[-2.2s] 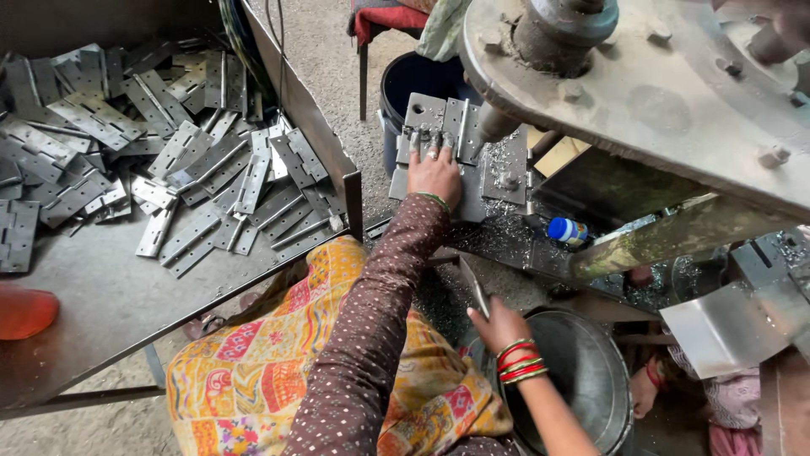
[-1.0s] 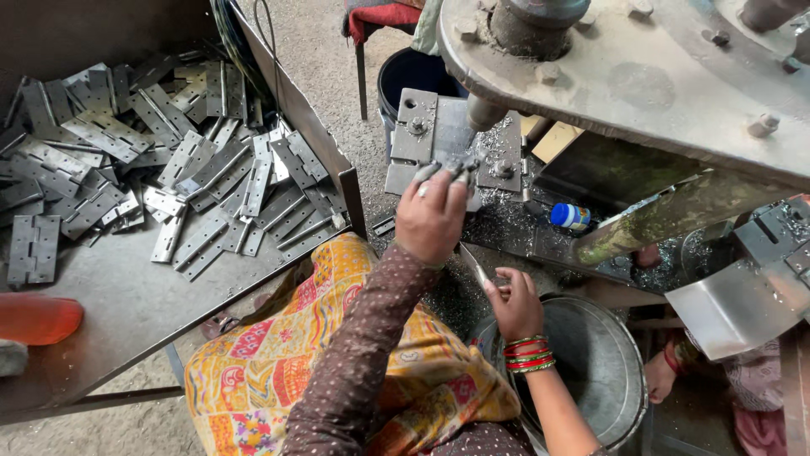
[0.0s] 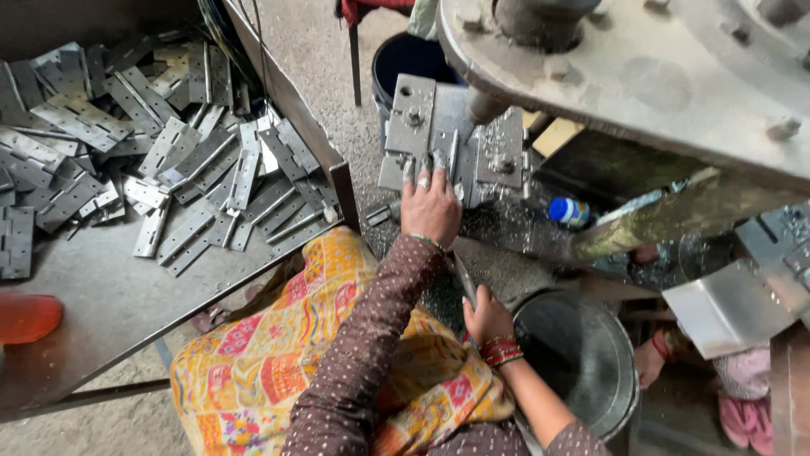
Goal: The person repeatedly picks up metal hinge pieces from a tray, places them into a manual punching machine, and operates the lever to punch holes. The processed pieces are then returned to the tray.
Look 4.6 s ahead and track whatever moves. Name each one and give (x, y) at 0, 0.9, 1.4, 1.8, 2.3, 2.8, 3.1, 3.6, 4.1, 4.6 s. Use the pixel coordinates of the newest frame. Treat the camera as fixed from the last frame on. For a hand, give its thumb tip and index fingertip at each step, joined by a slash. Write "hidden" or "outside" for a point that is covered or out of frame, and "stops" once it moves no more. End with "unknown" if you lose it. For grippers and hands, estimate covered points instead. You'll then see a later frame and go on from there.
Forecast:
metal lever handle: (466, 282) (470, 281) (459, 283) (466, 279) (478, 274) (468, 284) (473, 281) (469, 267) (484, 261) (493, 263)
steel hinge: (453, 161) (449, 170) (449, 166) (445, 144) (449, 132) (451, 135) (454, 116) (444, 106) stops
left hand: (446, 195)/(438, 184) (438, 203)/(433, 193) (440, 202)/(432, 190) (442, 177)/(438, 168) (439, 182)/(439, 167) (439, 176)/(436, 166) (443, 159)/(438, 150) (411, 205)/(406, 187) (249, 191)/(220, 179) (238, 182)/(228, 165)
right hand: (463, 298)/(477, 295) (465, 301)/(482, 292) (453, 301)/(468, 295) (462, 295)/(478, 295) (470, 301)/(491, 296) (462, 302)/(479, 295) (465, 301)/(482, 301) (463, 293)/(477, 289) (472, 283)/(486, 278) (479, 280)/(490, 279)

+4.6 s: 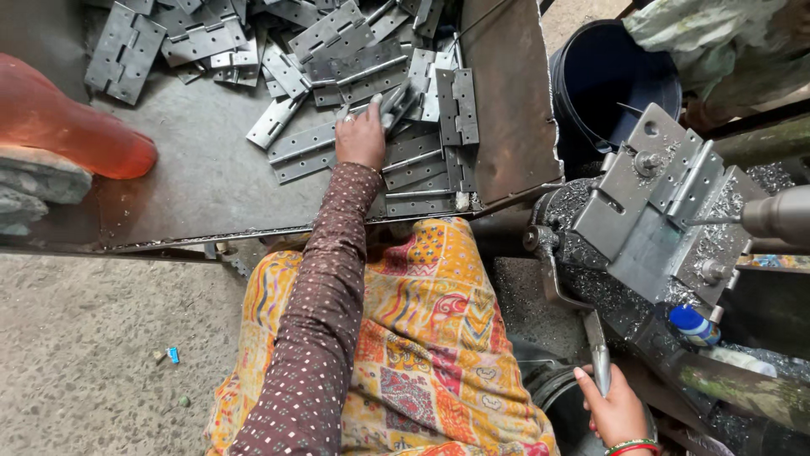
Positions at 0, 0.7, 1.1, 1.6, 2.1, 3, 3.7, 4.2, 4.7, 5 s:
metal lever handle: (600, 361) (579, 356) (572, 358) (573, 359) (534, 347) (541, 349) (560, 357) (534, 356) (585, 374) (579, 375)
steel hinge: (400, 101) (598, 184) (612, 257) (636, 281) (642, 259) (649, 230) (668, 216) (673, 203) (643, 305) (701, 308)
left hand: (372, 122)/(372, 98) (508, 231)/(527, 210) (572, 250)/(596, 236) (618, 323)/(618, 286) (618, 290)/(617, 268) (612, 273)/(615, 256) (620, 257)/(623, 243) (628, 239)/(624, 231) (606, 333)/(621, 319) (691, 328)/(681, 315)
right hand: (576, 371)/(584, 372) (561, 372)/(580, 376) (554, 371)/(574, 372) (551, 374)/(573, 377) (523, 358)/(538, 360) (528, 367)/(541, 366) (546, 373)/(562, 378) (523, 362)/(535, 364) (575, 384)/(608, 375) (569, 385)/(599, 373)

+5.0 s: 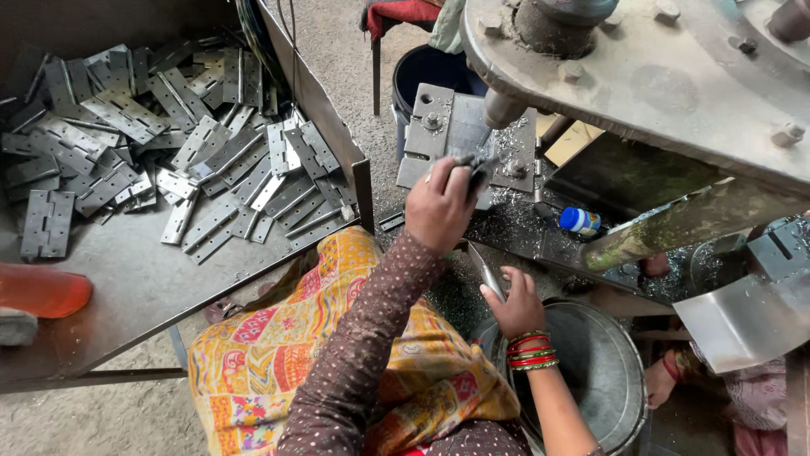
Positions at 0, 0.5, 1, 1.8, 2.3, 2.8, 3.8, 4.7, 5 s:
steel hinge: (477, 165) (451, 161) (467, 164) (459, 137) (470, 164) (469, 148) (470, 149) (476, 116) (471, 108)
left hand: (476, 180)/(465, 175) (430, 172)/(422, 145) (459, 193)/(454, 181) (449, 152)/(439, 109) (466, 199)/(463, 182) (465, 178)/(459, 167) (457, 182)/(460, 173) (467, 158)/(465, 157) (460, 178)/(466, 171)
right hand: (484, 287)/(506, 269) (485, 287)/(505, 271) (482, 291)/(502, 279) (479, 295)/(502, 295) (480, 295)/(500, 292) (476, 299)/(489, 304) (479, 301)/(493, 305) (476, 302)/(493, 305) (470, 299)/(485, 295)

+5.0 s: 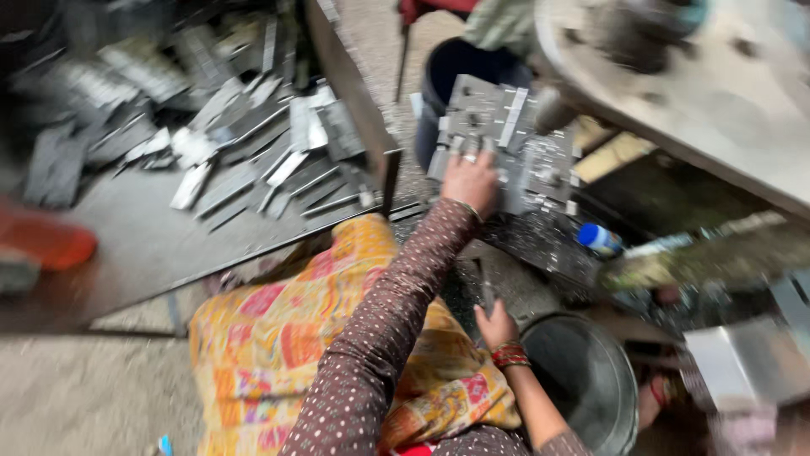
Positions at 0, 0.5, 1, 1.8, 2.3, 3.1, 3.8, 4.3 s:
metal lever handle: (486, 290) (506, 277) (514, 277) (505, 285) (503, 288) (493, 289) (483, 292) (484, 293)
steel hinge: (340, 129) (340, 129) (340, 129) (428, 203) (492, 193) (498, 165) (499, 168) (499, 154)
left hand: (490, 184)/(495, 177) (324, 187)/(303, 163) (311, 131)/(309, 114) (395, 225)/(384, 207) (478, 246)/(467, 210) (487, 203)/(483, 190) (482, 208)/(481, 193) (484, 191)/(481, 184)
right hand: (478, 305)/(493, 302) (490, 292)/(503, 297) (498, 293)/(508, 296) (491, 300)/(510, 301) (488, 303)/(507, 304) (482, 306)/(496, 309) (478, 305)/(490, 309) (472, 305)/(487, 307)

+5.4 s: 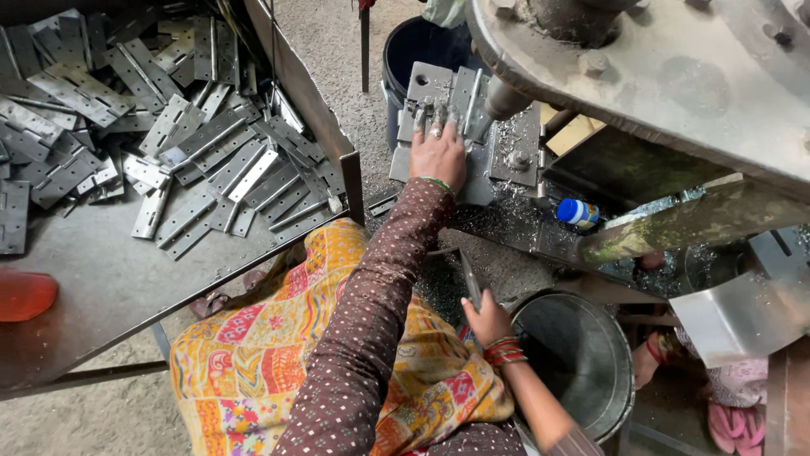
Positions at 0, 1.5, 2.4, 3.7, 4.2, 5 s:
metal lever handle: (472, 284) (489, 264) (476, 283) (485, 274) (470, 281) (518, 239)
steel hinge: (471, 104) (445, 152) (466, 162) (473, 118) (472, 101) (470, 92)
left hand: (455, 145)/(455, 136) (431, 177)/(416, 158) (458, 184)/(453, 163) (457, 170)/(457, 165) (450, 164)/(455, 149) (286, 232)/(262, 215)
right hand: (463, 296)/(478, 300) (500, 275)/(509, 267) (471, 297)/(489, 288) (478, 295)/(499, 291) (463, 290)/(478, 287) (515, 263)/(542, 259)

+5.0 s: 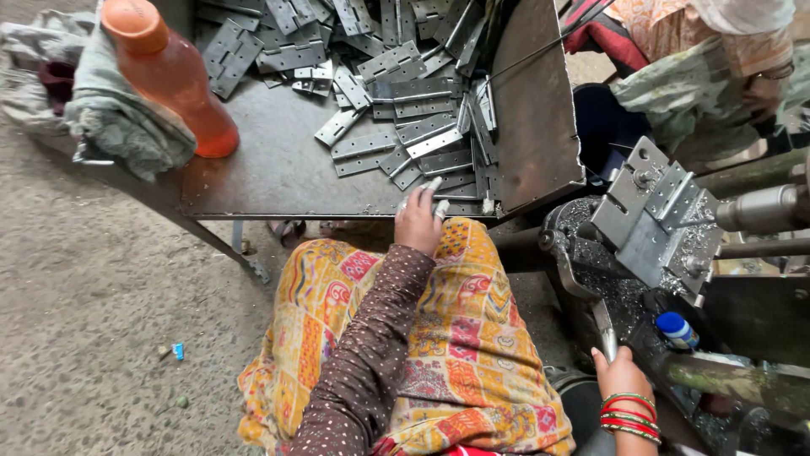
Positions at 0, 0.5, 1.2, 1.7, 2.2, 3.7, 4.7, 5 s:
metal lever handle: (607, 334) (621, 346) (606, 342) (592, 334) (582, 331) (577, 339) (537, 334) (560, 337)
steel hinge: (445, 166) (445, 166) (445, 166) (450, 154) (451, 151) (639, 271) (666, 251) (656, 230)
left hand: (443, 210)/(433, 184) (444, 188)/(432, 169) (437, 178)/(434, 151) (423, 175)/(424, 165) (407, 182)/(412, 172) (605, 279)/(589, 265) (620, 276)/(621, 257) (615, 254)/(615, 241)
right hand: (595, 353)/(619, 364) (608, 358)/(636, 375) (591, 349)/(615, 368) (581, 344)/(600, 363) (571, 345)/(592, 359) (566, 352)/(583, 362) (527, 345)/(538, 349) (547, 353)/(559, 361)

